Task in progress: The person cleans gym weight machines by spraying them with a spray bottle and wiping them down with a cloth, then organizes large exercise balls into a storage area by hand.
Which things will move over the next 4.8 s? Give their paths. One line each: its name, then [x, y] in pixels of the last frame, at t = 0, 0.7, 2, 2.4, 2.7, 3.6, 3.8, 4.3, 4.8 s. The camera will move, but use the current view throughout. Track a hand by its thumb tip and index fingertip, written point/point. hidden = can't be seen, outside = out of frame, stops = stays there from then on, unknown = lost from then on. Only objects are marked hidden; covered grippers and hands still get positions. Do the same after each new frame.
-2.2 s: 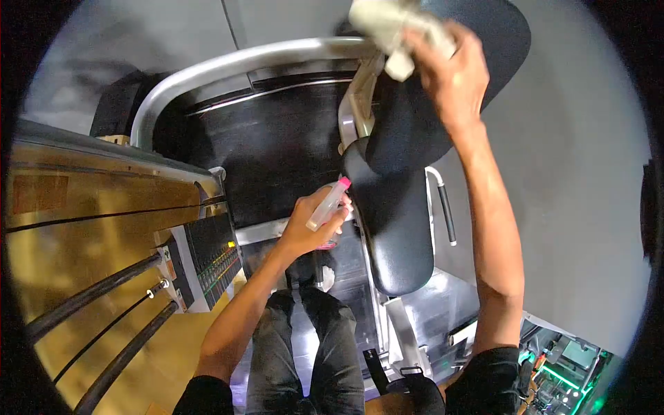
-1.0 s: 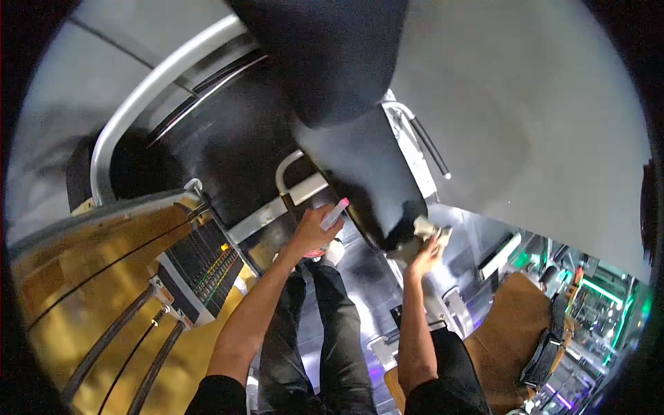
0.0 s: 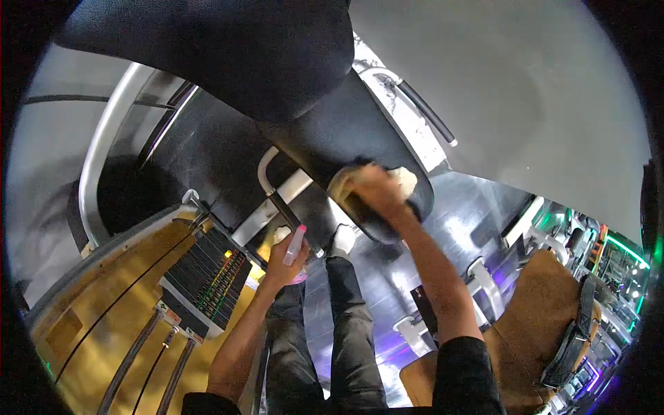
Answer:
clear spray bottle with pink nozzle: [295, 252] [315, 257] [285, 256] [266, 252] [255, 254] [252, 251] [255, 257] [258, 263] [269, 252]
beige cleaning cloth: [373, 183] [379, 217] [351, 179] [346, 114] [330, 132] [247, 138] [254, 194] [273, 203] [314, 269]
left hand: [307, 248]/[307, 245] [328, 257]/[326, 250] [299, 253]/[299, 243] [277, 247]/[276, 239] [266, 249]/[266, 240] [258, 249]/[256, 244] [262, 253]/[260, 249] [266, 259]/[265, 255] [285, 251]/[284, 246]
right hand: [354, 186]/[362, 169] [384, 220]/[388, 209] [345, 178]/[344, 170] [332, 114]/[330, 108] [315, 142]/[310, 132] [256, 162]/[248, 149] [266, 207]/[259, 202] [276, 205]/[269, 199] [306, 270]/[304, 264]

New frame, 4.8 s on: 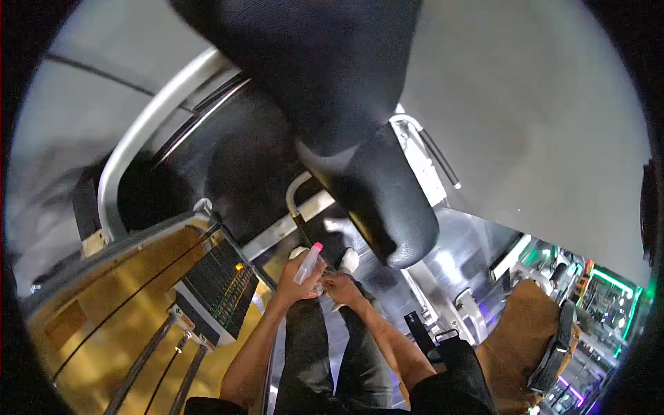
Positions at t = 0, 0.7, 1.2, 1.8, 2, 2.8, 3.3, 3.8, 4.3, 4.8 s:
clear spray bottle with pink nozzle: [307, 269] [418, 177] [421, 162] [396, 164] [399, 164] [407, 175] [394, 178] [397, 177] [392, 170] [390, 175]
beige cleaning cloth: [332, 287] [466, 187] [453, 174] [394, 112] [398, 113] [454, 165] [385, 106] [406, 154] [399, 132] [408, 112]
left hand: [323, 269]/[321, 264] [432, 178]/[431, 175] [433, 166]/[430, 165] [409, 168]/[407, 165] [413, 169]/[411, 166] [418, 180]/[418, 175] [408, 181]/[406, 177] [411, 180]/[408, 177] [407, 173]/[404, 170] [405, 177]/[402, 175]
right hand: [325, 288]/[323, 283] [463, 188]/[473, 183] [452, 188]/[452, 173] [396, 133]/[387, 116] [393, 129]/[389, 110] [447, 171]/[451, 159] [388, 114]/[382, 100] [403, 154]/[399, 147] [411, 125]/[407, 123] [409, 113]/[409, 102]

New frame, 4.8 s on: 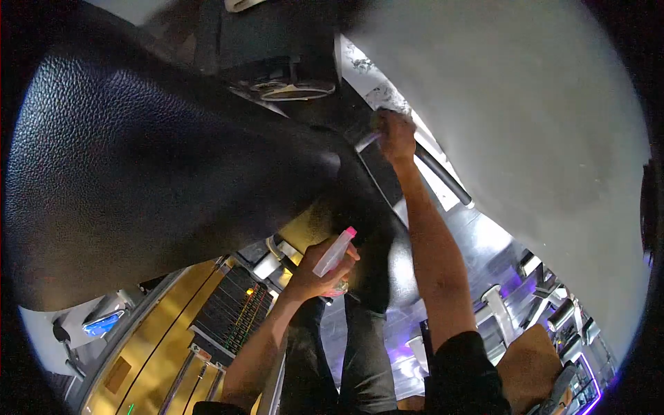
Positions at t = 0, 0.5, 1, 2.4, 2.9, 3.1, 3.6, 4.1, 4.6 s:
clear spray bottle with pink nozzle: [333, 260] [335, 257] [320, 277] outside outside outside hidden outside outside
beige cleaning cloth: [388, 121] [364, 124] [441, 169] [375, 359] outside outside outside outside outside
left hand: [353, 262]/[353, 255] [355, 258]/[355, 250] [342, 275]/[341, 267] outside outside outside unknown
right hand: [391, 123]/[388, 107] [373, 139]/[363, 130] [443, 189]/[443, 178] [380, 374]/[391, 357] outside outside outside outside outside

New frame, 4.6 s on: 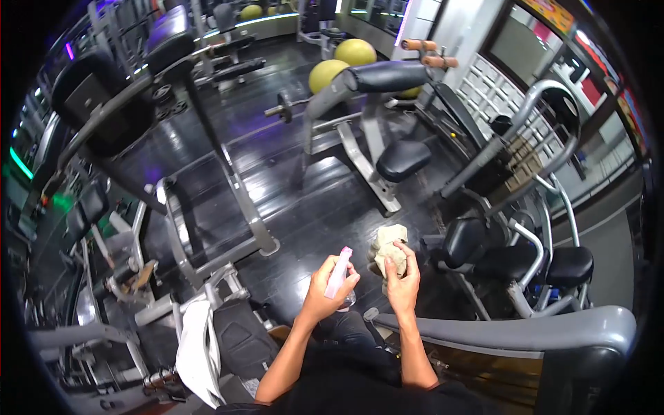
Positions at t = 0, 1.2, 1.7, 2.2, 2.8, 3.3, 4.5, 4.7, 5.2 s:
clear spray bottle with pink nozzle: [339, 279] [406, 210] [402, 224] [394, 231] [384, 235] [383, 235] [383, 235] [383, 235] hidden
beige cleaning cloth: [390, 250] [435, 224] [413, 235] [397, 244] [394, 243] [393, 245] [393, 245] [393, 245] hidden
left hand: [356, 277]/[350, 268] [414, 214]/[408, 210] [402, 226]/[402, 219] [396, 235]/[393, 229] [381, 242]/[380, 231] [394, 201]/[391, 201] [324, 118]/[325, 118] [303, 102]/[306, 102] [268, 70]/[268, 70]
right hand: [389, 258]/[396, 245] [438, 225]/[443, 223] [415, 237]/[418, 238] [396, 244]/[398, 247] [391, 248]/[391, 249] [422, 205]/[417, 206] [363, 107]/[359, 105] [345, 94]/[341, 92] [309, 58]/[302, 61]

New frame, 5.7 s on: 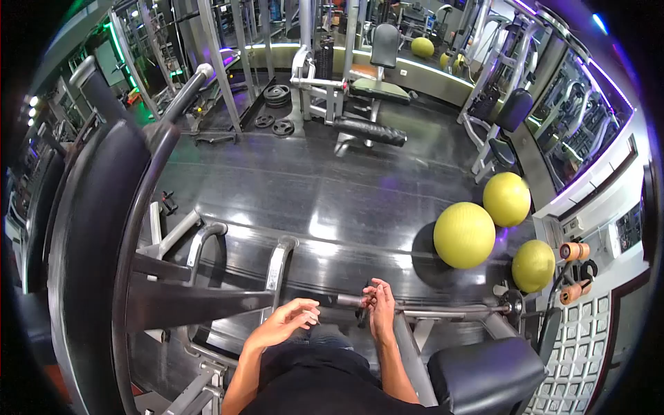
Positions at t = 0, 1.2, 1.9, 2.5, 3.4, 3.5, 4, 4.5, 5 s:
yellow exercise ball: [464, 236] [464, 236] [464, 236] [465, 237] [451, 241] [452, 240] [467, 227] [506, 205] [522, 185]
left hand: [309, 314]/[317, 303] [429, 142]/[434, 145] [481, 178]/[481, 183] [473, 204]/[471, 204] [465, 204]/[461, 210] [465, 203]/[461, 209] [477, 183]/[472, 191] [504, 157]/[503, 165] [512, 142]/[512, 149]
right hand: [379, 285]/[373, 279] [480, 192]/[475, 190] [494, 222]/[490, 223] [480, 258]/[477, 262] [467, 267]/[461, 264] [469, 266]/[462, 263] [486, 257]/[479, 257] [526, 228]/[521, 231] [548, 193]/[546, 208]

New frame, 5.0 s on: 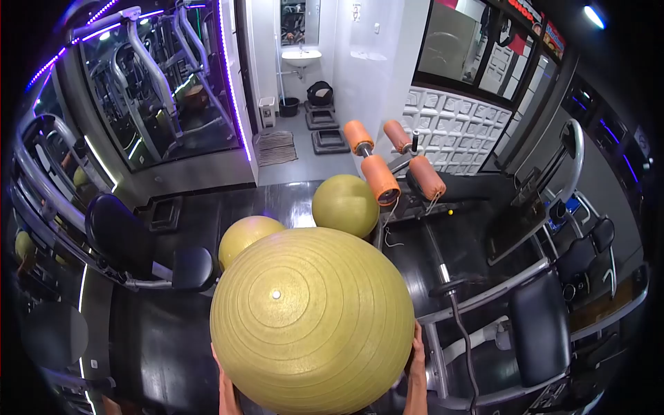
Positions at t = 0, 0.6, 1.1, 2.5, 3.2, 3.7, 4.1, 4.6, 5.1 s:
yellow exercise ball: [312, 321] [304, 240] [278, 159] [295, 104] [299, 101] [321, 89] [318, 83] [315, 86] [320, 98]
left hand: [218, 333]/[229, 326] [214, 260]/[225, 254] [207, 199]/[216, 196] [248, 92]/[254, 93] [257, 93]/[262, 94] [283, 79]/[286, 82] [287, 69]/[291, 75] [293, 73]/[292, 77] [300, 86]/[300, 93]
right hand: [416, 339]/[410, 317] [405, 232]/[396, 225] [355, 127]/[351, 126] [343, 103]/[336, 105] [336, 90]/[332, 93] [351, 82]/[349, 85] [349, 77]/[348, 79] [338, 78]/[336, 82] [337, 89]/[335, 95]

